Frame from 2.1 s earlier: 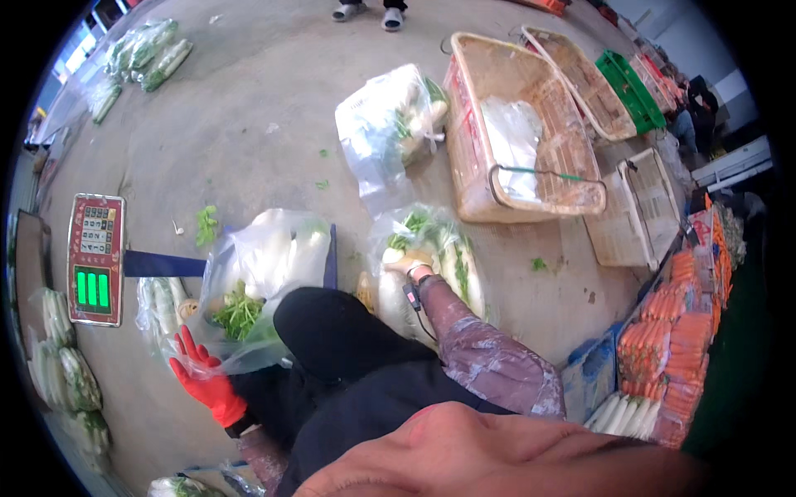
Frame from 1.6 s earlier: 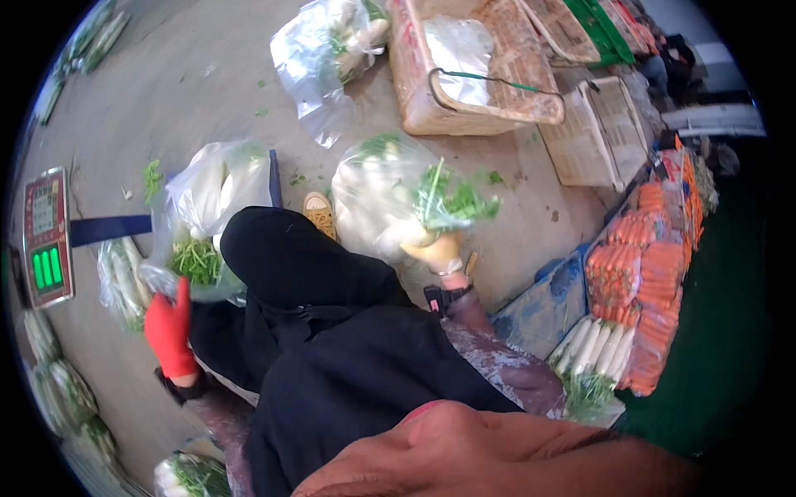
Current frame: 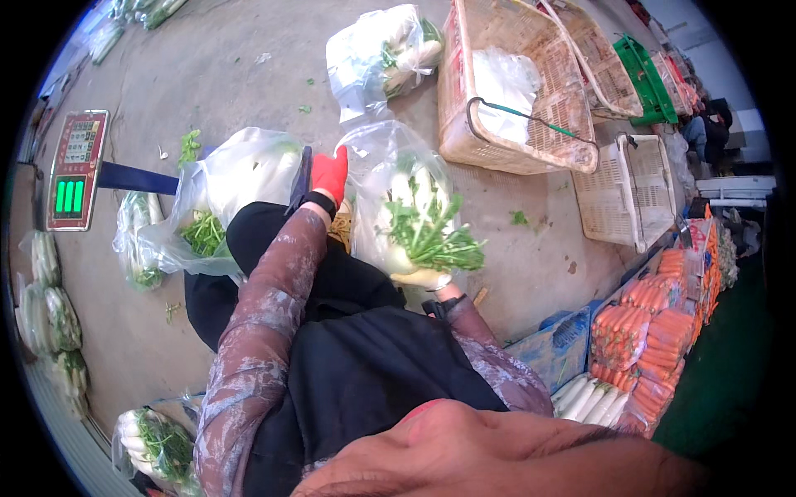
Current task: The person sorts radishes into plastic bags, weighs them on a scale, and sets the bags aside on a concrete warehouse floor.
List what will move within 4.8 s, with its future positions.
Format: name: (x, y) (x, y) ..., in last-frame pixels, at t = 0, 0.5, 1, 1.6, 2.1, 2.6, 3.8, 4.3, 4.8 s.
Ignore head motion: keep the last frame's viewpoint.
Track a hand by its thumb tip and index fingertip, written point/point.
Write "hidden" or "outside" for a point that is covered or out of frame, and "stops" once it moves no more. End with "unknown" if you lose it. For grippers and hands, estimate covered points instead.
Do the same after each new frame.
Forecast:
clear plastic bag of radishes (fuller): (230, 199) (230, 199) (213, 213) (203, 222) (197, 217) (179, 195) (229, 183) (236, 162) (223, 181)
pair of white radishes with leaves: (417, 230) (530, 185) (215, 114) (139, 168) (195, 135) (239, 166) hidden hidden hidden
left hand: (346, 149)/(333, 159) (199, 243)/(170, 241) (177, 247)/(182, 232) (135, 282)/(136, 254) (133, 277)/(139, 246) (126, 273)/(143, 229) (116, 266)/(129, 233) (134, 234)/(145, 211) (149, 257)/(158, 235)
right hand: (402, 270)/(404, 251) (520, 223)/(539, 180) (242, 71)/(223, 25) (136, 154)/(132, 129) (199, 156)/(189, 134) (228, 233)/(219, 223) (407, 141)/(405, 146) (391, 196)/(402, 190) (390, 180)/(401, 178)

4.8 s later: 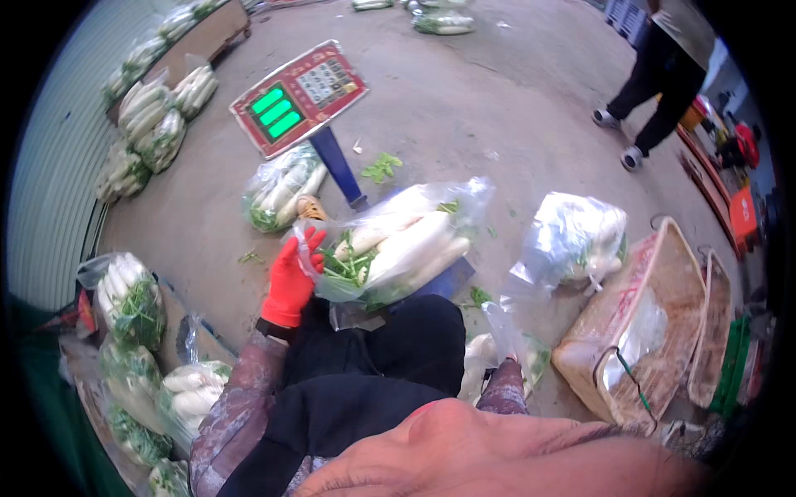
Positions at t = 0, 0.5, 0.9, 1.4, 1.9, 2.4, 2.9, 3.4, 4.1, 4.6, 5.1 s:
clear plastic bag of radishes (fuller): (396, 242) (381, 249) (384, 251) (374, 248) (368, 229) (370, 238) (413, 240) (396, 233) (402, 243) (390, 247) (384, 249)
long white radish with short greens: hidden hidden (531, 442) (594, 339) (375, 209) (349, 217) hidden hidden hidden hidden hidden
long white radish with leafy top: hidden hidden hidden hidden hidden hidden hidden (495, 380) (489, 388) (475, 446) (483, 441)
left hand: (290, 242)/(311, 231) (295, 243)/(317, 231) (292, 252)/(319, 237) (276, 256)/(314, 228) (268, 248)/(304, 223) (294, 242)/(319, 228) (384, 226)/(378, 211) (355, 241)/(359, 217) (331, 248)/(337, 241) (310, 256)/(321, 247) (331, 251)/(332, 240)
right hand: (498, 338)/(506, 342) (508, 342)/(513, 346) (538, 415)/(535, 404) (592, 310)/(582, 282) (360, 258)/(360, 241) (567, 292)/(559, 289) (531, 434)/(526, 428) (479, 391)/(483, 394) (488, 393)/(480, 390) (468, 450)/(462, 446) (469, 424)/(472, 419)

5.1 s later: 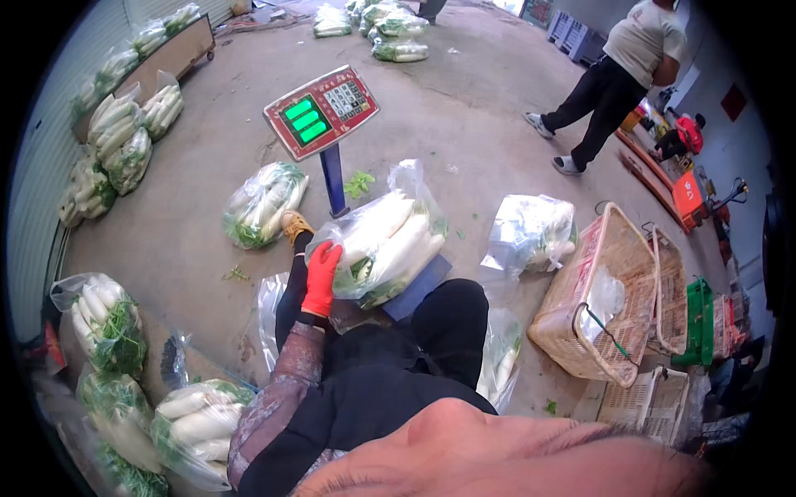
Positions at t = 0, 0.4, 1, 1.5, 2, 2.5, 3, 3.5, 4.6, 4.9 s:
clear plastic bag of radishes (fuller): (383, 246) (386, 245) (382, 249) (381, 245) (374, 233) (381, 236) (372, 242) (374, 235) (436, 248) (436, 248)
long white radish with leafy top: (493, 407) (498, 402) (585, 390) (560, 263) (382, 234) (378, 244) (366, 254) (368, 238) hidden hidden
left hand: (340, 248)/(335, 241) (336, 252)/(332, 244) (505, 322)/(516, 315) (362, 302)/(349, 278) (345, 306)/(339, 296) (328, 283)/(324, 270) (331, 273)/(327, 254) (339, 274)/(331, 258) (459, 309)/(464, 300) (448, 339)/(453, 330)
right hand: (472, 400)/(472, 397) (492, 399)/(481, 403) (540, 408)/(553, 397) (535, 280)/(565, 227) (405, 242)/(381, 228) (388, 248)/(376, 243) (375, 265)/(366, 248) (523, 271)/(519, 271) (489, 372)/(500, 372) (448, 371)/(455, 364)

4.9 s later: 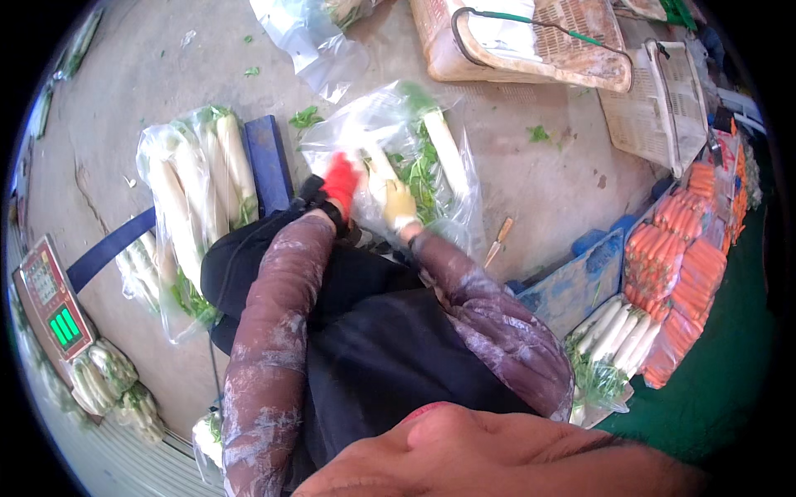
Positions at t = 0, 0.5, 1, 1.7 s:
clear plastic bag of radishes (loose, crumpled): (398, 168) (393, 162) (386, 170) (328, 200)
left hand: (356, 173)/(352, 157) (274, 163)/(277, 154) (256, 163)/(248, 136) (257, 133)/(234, 101)
right hand: (391, 194)/(392, 179) (439, 191)/(451, 184) (376, 195)/(379, 180) (349, 165)/(368, 155)

